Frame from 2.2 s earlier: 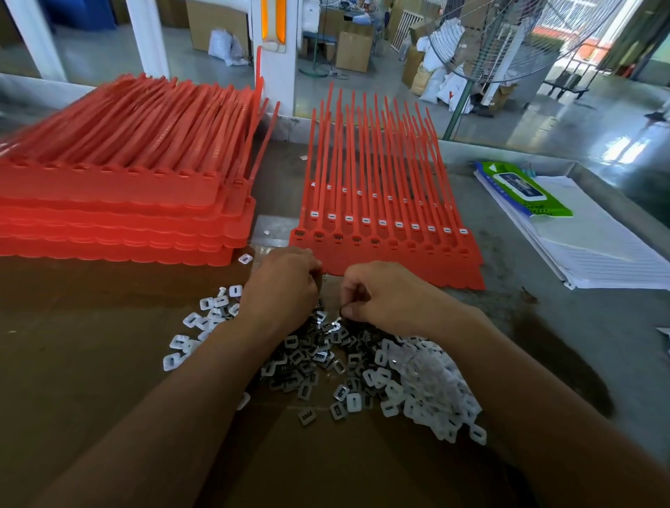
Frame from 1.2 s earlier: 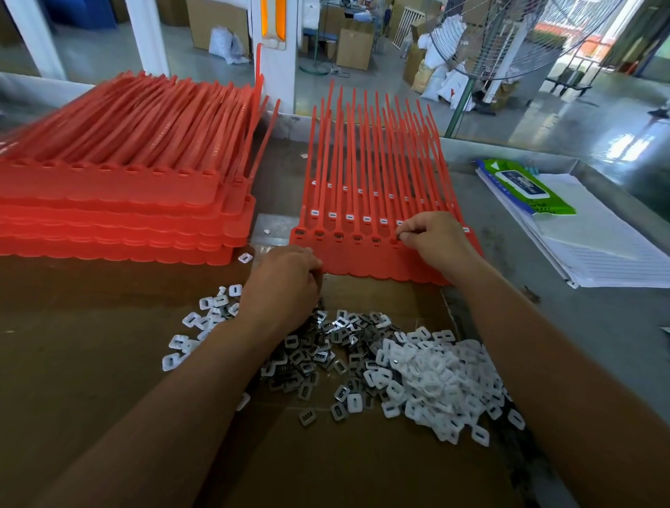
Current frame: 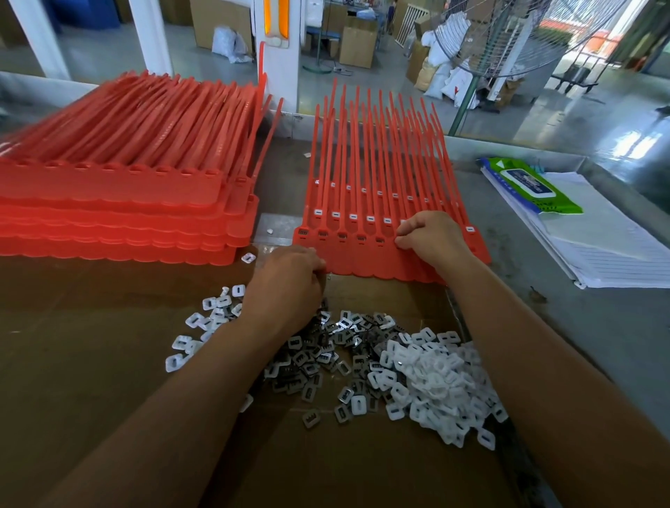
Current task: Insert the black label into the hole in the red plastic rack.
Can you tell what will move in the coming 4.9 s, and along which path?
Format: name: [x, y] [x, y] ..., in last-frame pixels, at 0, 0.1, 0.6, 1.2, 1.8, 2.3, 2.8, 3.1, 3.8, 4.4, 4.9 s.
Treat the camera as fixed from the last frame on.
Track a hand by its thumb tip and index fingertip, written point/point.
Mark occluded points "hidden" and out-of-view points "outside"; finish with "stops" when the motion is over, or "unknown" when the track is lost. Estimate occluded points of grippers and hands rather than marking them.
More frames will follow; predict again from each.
black label: hidden hidden hidden [376, 316] [380, 309] [383, 290] [381, 302] [382, 303] [385, 305] [386, 308] [408, 279]
right hand: [395, 240]/[392, 235] [395, 238]/[392, 232] [397, 246]/[394, 237] [373, 322]/[371, 316] [377, 309]/[375, 307] [383, 288]/[376, 294] [376, 303]/[373, 303] [376, 310]/[376, 303] [374, 315]/[385, 303] [380, 317]/[378, 306] [406, 280]/[400, 274]

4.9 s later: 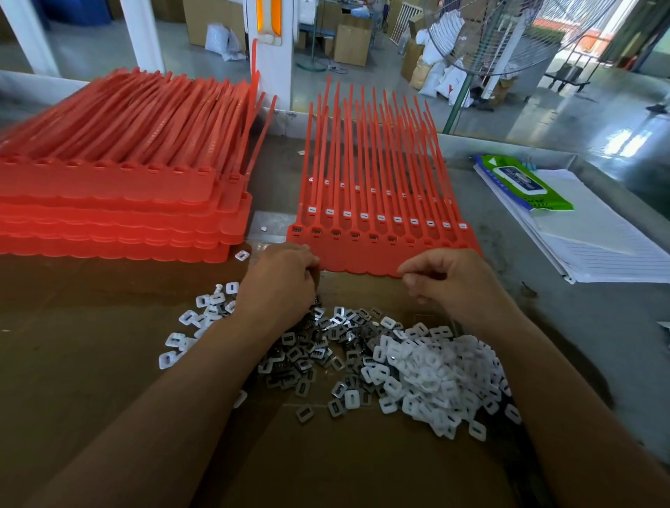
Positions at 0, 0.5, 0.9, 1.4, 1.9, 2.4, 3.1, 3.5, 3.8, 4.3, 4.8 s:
black label: [401, 275] [418, 234] [409, 238] stops
black label: hidden hidden hidden hidden hidden hidden [372, 312] [378, 302] [401, 273] [430, 237] [426, 241]
right hand: [399, 277]/[393, 270] [418, 230]/[414, 229] [408, 230]/[403, 233] [405, 238]/[406, 232] [408, 233]/[404, 232] [398, 242]/[398, 237] [363, 312]/[364, 315] [372, 303]/[376, 301] [397, 271]/[395, 271] [430, 234]/[426, 235] [427, 241]/[423, 238]

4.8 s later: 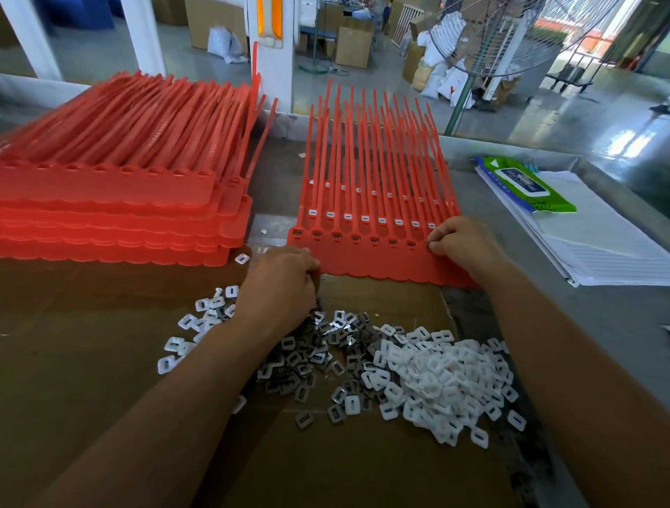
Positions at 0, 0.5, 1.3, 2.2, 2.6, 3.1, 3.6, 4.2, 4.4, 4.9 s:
black label: hidden hidden [364, 316] [451, 241] [448, 244] stops
black label: hidden hidden hidden hidden hidden hidden hidden hidden [352, 307] [387, 275]
right hand: [428, 244]/[424, 241] [426, 239]/[426, 235] [364, 321]/[357, 316] [449, 245]/[446, 241] [447, 244]/[444, 244] [444, 247]/[443, 241] [450, 241]/[446, 237] [361, 298]/[354, 292] [352, 306]/[339, 298] [380, 270]/[385, 279]

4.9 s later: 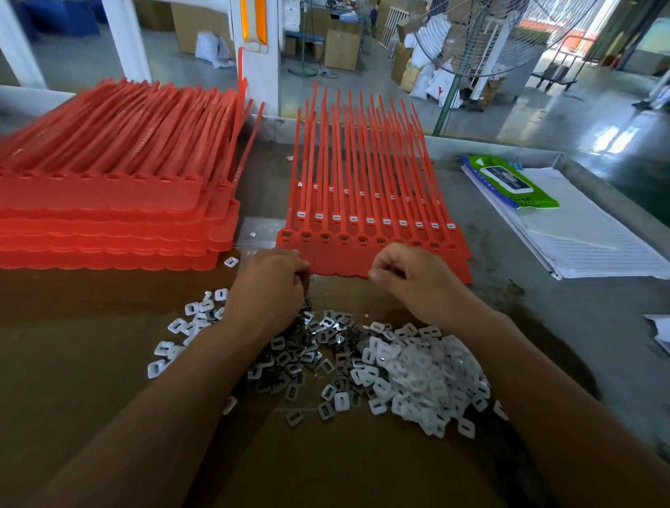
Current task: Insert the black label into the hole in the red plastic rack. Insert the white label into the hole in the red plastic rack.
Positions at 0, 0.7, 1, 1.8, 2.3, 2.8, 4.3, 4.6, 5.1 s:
black label: [371, 274] [459, 237] [451, 244] stops
right hand: [366, 271]/[370, 279] [459, 236]/[455, 231] [450, 241]/[443, 240] [446, 243]/[447, 238] [469, 240]/[465, 231] [399, 323]/[390, 316] [291, 225]/[288, 229] [294, 223]/[292, 230] [291, 226]/[288, 226]

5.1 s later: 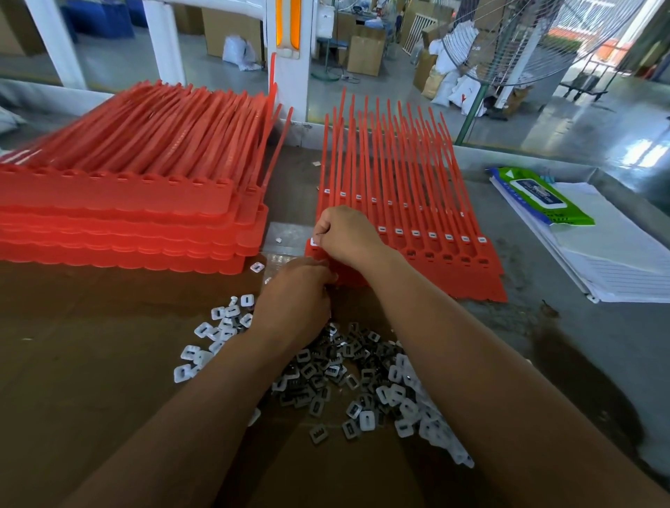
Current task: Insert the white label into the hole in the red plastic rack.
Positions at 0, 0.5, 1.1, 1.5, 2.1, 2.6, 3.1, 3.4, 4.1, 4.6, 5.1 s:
white label: hidden hidden hidden hidden hidden hidden hidden hidden [372, 251] [334, 241] [334, 243]
right hand: [318, 232]/[315, 232] [314, 233]/[320, 229] [317, 235]/[320, 231] [338, 252]/[340, 249] [395, 342]/[387, 335] [414, 335]/[408, 325] [408, 360]/[406, 348] [413, 336]/[413, 330] [367, 252]/[360, 248] [339, 235]/[336, 242] [337, 234]/[333, 239]

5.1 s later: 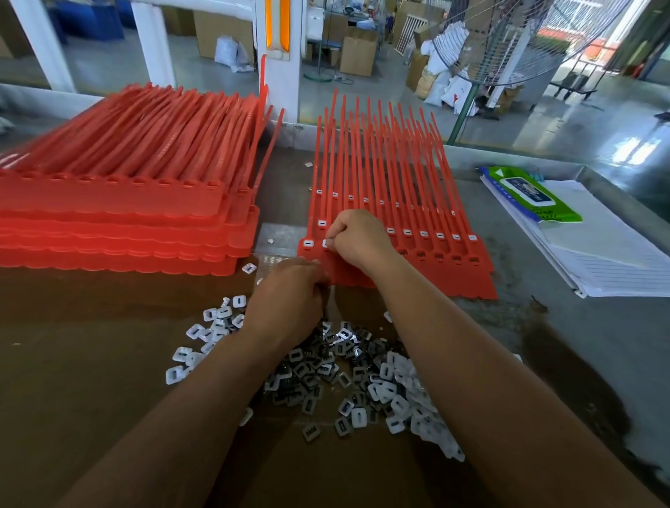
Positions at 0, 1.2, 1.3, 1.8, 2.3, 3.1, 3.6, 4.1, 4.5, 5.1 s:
white label: hidden hidden hidden hidden [422, 355] [432, 325] [394, 252] [348, 241] stops
left hand: [313, 280]/[329, 278] [313, 280]/[327, 277] [309, 282]/[327, 271] [309, 280]/[328, 263] [311, 276]/[329, 261] [310, 277]/[328, 263] [311, 277]/[329, 261] [316, 279]/[329, 274] stops
right hand: [329, 234]/[325, 239] [351, 232]/[340, 228] [370, 232]/[361, 227] [421, 329]/[418, 325] [422, 356]/[421, 351] [423, 318]/[420, 322] [387, 251]/[383, 243] [345, 238]/[341, 243] [343, 241]/[339, 245] [344, 241]/[349, 230]

